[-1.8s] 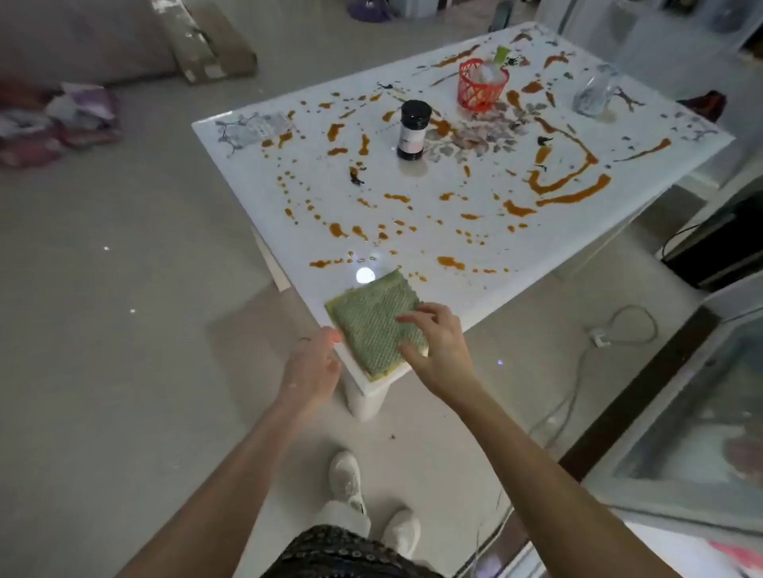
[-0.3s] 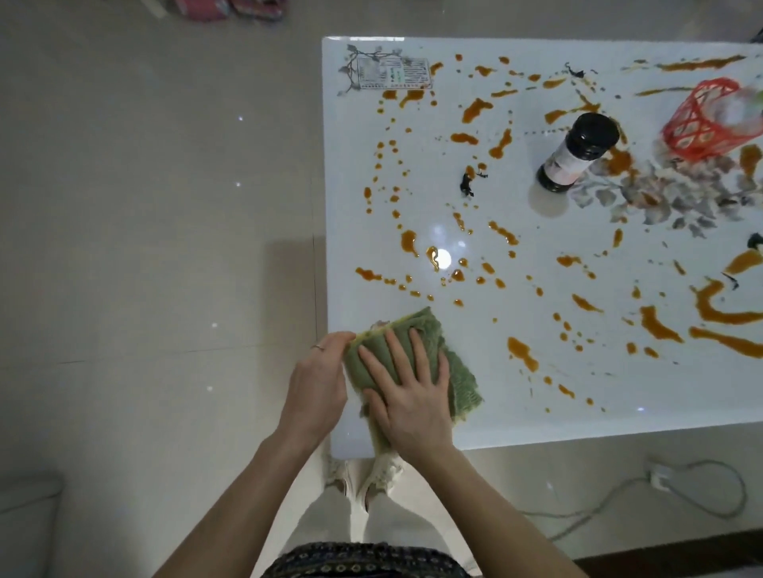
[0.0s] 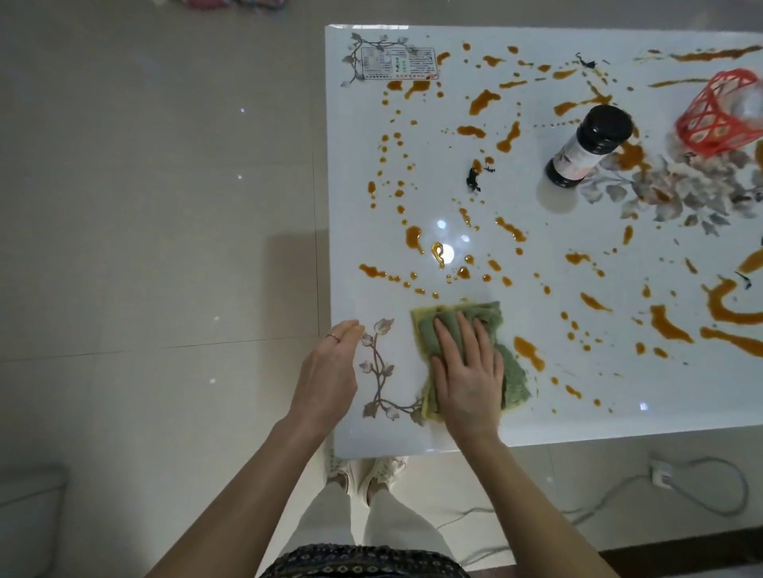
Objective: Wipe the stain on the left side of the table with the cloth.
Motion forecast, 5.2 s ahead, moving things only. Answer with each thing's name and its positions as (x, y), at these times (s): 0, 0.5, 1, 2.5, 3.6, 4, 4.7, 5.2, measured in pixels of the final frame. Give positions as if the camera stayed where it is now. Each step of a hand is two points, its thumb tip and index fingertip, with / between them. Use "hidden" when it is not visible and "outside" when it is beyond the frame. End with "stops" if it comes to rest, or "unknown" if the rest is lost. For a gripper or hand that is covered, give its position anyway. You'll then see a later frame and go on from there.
green cleaning cloth: (467, 359) (471, 361) (455, 356) (437, 313) (424, 270) (447, 307) (473, 329) (482, 355)
left hand: (333, 354)/(357, 318) (343, 365)/(361, 330) (339, 362)/(357, 316) (385, 323)/(358, 275) (389, 340)/(359, 277) (388, 345)/(358, 276) stops
right hand: (439, 354)/(444, 323) (439, 358)/(446, 326) (426, 356)/(430, 322) (405, 319)/(409, 284) (399, 273)/(398, 243) (412, 313)/(416, 282) (446, 331)/(450, 297) (445, 362)/(457, 324)

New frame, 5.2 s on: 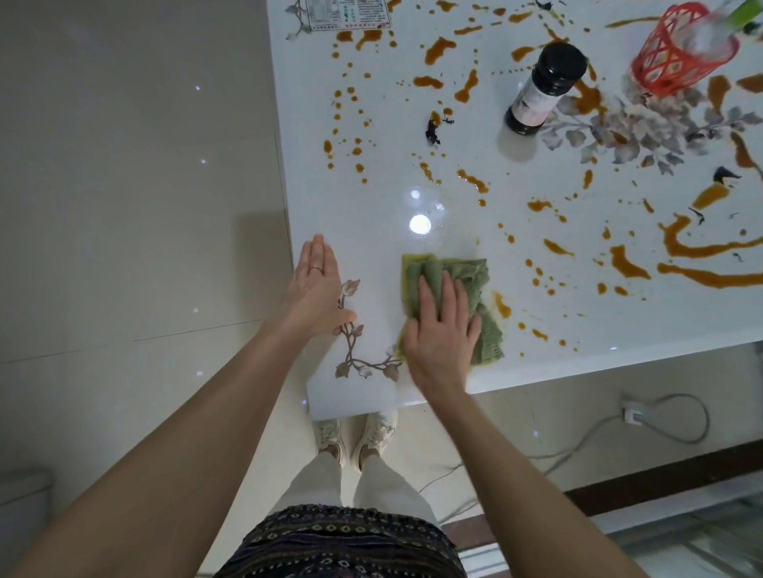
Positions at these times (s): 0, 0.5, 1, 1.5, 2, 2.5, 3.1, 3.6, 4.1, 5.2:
green cleaning cloth: (449, 307) (473, 317) (492, 308) (499, 315) (505, 321) (495, 326) (515, 296) (510, 286) (493, 253) (458, 229)
left hand: (354, 311)/(319, 241) (355, 310)/(321, 242) (358, 309)/(322, 241) (367, 298)/(345, 243) (381, 296)/(346, 249) (385, 296)/(347, 250) (383, 295)/(346, 251) (386, 295)/(348, 251) (377, 294)/(349, 247) (368, 267)/(341, 217)
right hand: (414, 317)/(424, 280) (445, 326)/(447, 295) (471, 316)/(472, 295) (473, 326)/(476, 307) (485, 337)/(482, 319) (472, 346)/(455, 312) (486, 305)/(478, 274) (480, 290)/(476, 257) (470, 256)/(464, 222) (435, 228)/(437, 195)

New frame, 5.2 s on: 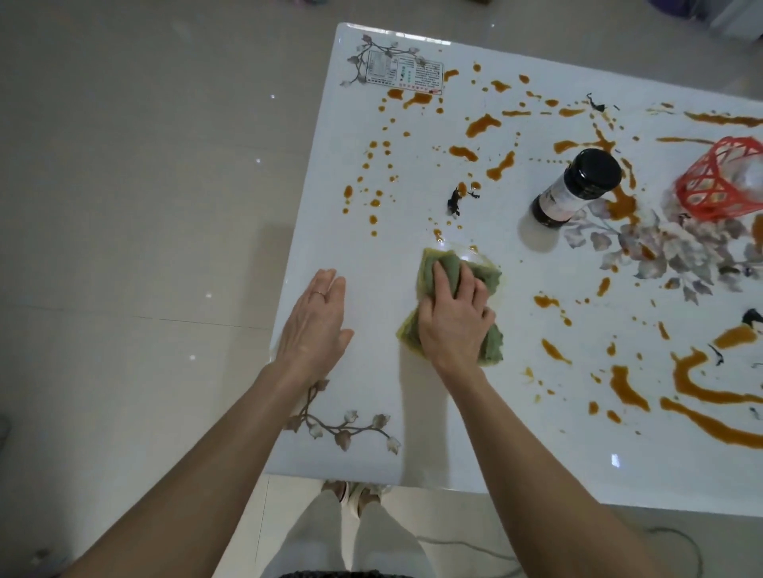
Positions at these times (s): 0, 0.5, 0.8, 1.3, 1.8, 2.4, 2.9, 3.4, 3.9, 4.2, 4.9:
green cleaning cloth: (454, 305) (427, 287) (366, 256) (363, 238) (393, 228) (412, 236) (433, 260) (443, 286) (458, 305) (478, 302) (489, 353)
dark food scrap: (454, 203) (454, 203) (454, 203) (454, 203) (454, 203) (457, 210) (497, 233) (497, 233) (497, 233) (533, 261) (524, 262)
left hand: (351, 321)/(337, 265) (332, 305)/(332, 258) (329, 289)/(318, 234) (347, 284)/(318, 232) (348, 286)/(322, 233) (347, 289)/(321, 238) (345, 286)/(322, 239) (345, 286)/(321, 240) (355, 293)/(341, 248) (388, 319)/(381, 271) (408, 343)/(390, 291)
right hand: (431, 298)/(441, 265) (408, 287)/(404, 253) (335, 264)/(325, 232) (331, 236)/(325, 214) (365, 223)/(365, 191) (386, 224)/(394, 195) (405, 250)/(414, 222) (413, 286)/(425, 251) (432, 304)/(440, 273) (453, 301)/(465, 266) (465, 360)/(466, 322)

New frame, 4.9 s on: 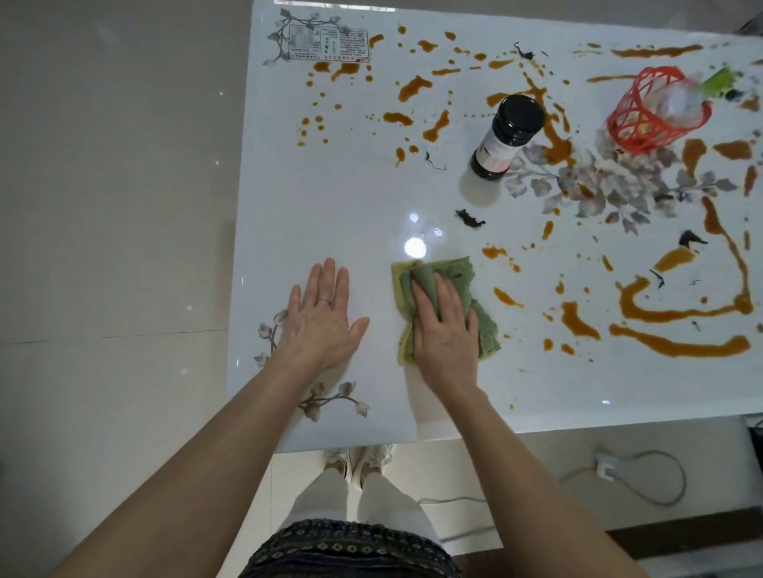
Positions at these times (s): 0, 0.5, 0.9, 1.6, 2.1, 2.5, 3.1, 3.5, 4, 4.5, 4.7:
green cleaning cloth: (442, 310) (457, 321) (459, 327) (496, 369) (520, 353) (511, 365) (515, 330) (497, 345) (475, 309) (464, 283) (482, 266)
left hand: (363, 313)/(339, 265) (371, 330)/(344, 285) (373, 342)/(364, 302) (389, 361)/(374, 320) (387, 361)/(375, 319) (387, 361)/(374, 321) (388, 360)/(375, 320) (389, 361)/(375, 319) (399, 339)/(388, 295) (393, 278)/(376, 233) (361, 267)/(358, 242)
right hand: (420, 320)/(419, 284) (433, 327)/(430, 292) (441, 335)/(427, 299) (490, 391)/(468, 366) (513, 370)/(493, 348) (502, 386)/(485, 365) (500, 344)/(489, 311) (475, 360)/(461, 327) (454, 323)/(438, 291) (443, 295)/(431, 261) (462, 272)/(455, 241)

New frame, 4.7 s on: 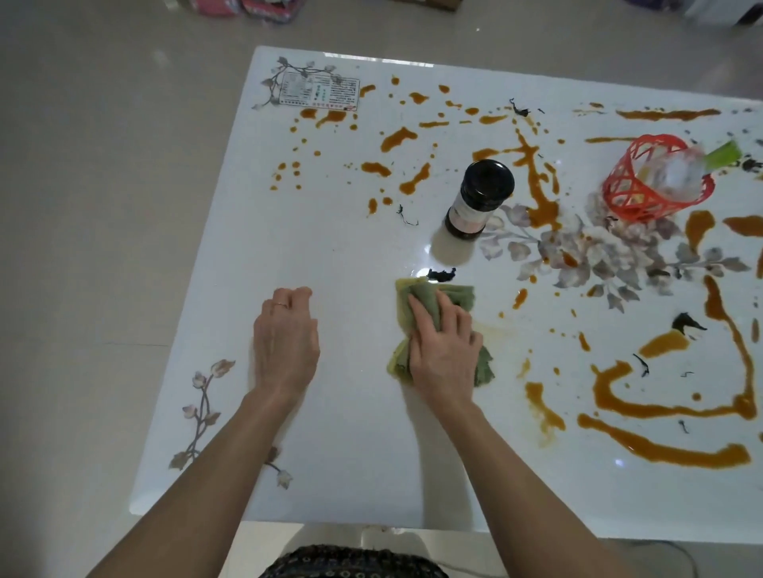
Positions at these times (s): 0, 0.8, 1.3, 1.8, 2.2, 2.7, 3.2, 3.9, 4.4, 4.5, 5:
green cleaning cloth: (439, 331) (419, 301) (400, 258) (449, 288) (477, 292) (490, 310) (497, 323) (443, 382) (463, 410) (492, 396) (543, 410)
dark food scrap: (441, 275) (483, 275) (483, 275) (493, 281) (532, 303) (532, 301) (535, 318) stops
left hand: (306, 322)/(306, 296) (332, 308)/(340, 267) (320, 305)/(326, 246) (326, 305)/(327, 250) (329, 302)/(328, 250) (352, 302)/(338, 259) (348, 310)/(337, 266) (370, 375)/(369, 328) (388, 399)/(404, 351) (392, 401)/(410, 352) (425, 421)/(429, 369)
right hand: (417, 336)/(414, 301) (398, 297)/(403, 262) (382, 249)/(396, 216) (430, 284)/(442, 258) (460, 291)/(467, 262) (467, 311)/(476, 278) (470, 328)/(482, 294) (413, 392)/(421, 347) (430, 413)/(435, 382) (467, 396)/(470, 369) (525, 419)/(512, 387)

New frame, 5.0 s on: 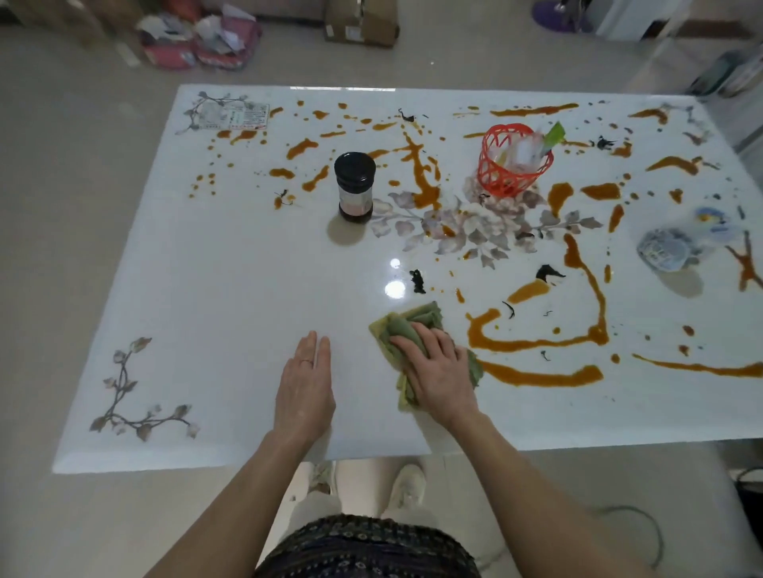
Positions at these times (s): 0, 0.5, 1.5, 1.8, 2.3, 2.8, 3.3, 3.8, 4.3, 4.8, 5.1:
green cleaning cloth: (423, 354) (440, 357) (474, 372) (512, 357) (526, 353) (488, 330) (453, 325) (455, 305) (438, 278) (447, 257) (460, 240)
dark food scrap: (417, 281) (417, 281) (417, 281) (417, 281) (417, 281) (417, 281) (418, 281) (429, 255) (434, 229) (461, 212) (472, 206)
left hand: (316, 371)/(316, 326) (335, 380)/(325, 338) (350, 376)/(332, 338) (358, 373)/(346, 335) (358, 372)/(346, 335) (362, 372)/(348, 337) (358, 348)/(346, 315) (365, 315)/(346, 275) (363, 286)/(348, 247) (375, 276)/(361, 240) (375, 279)/(362, 244)
right hand: (408, 363)/(398, 338) (429, 374)/(413, 349) (461, 400)/(444, 373) (504, 377)/(488, 355) (511, 375)/(494, 357) (472, 351)/(454, 331) (433, 344)/(416, 321) (432, 310)/(431, 270) (417, 284)/(422, 242) (424, 262)/(442, 221) (445, 239)/(458, 208)

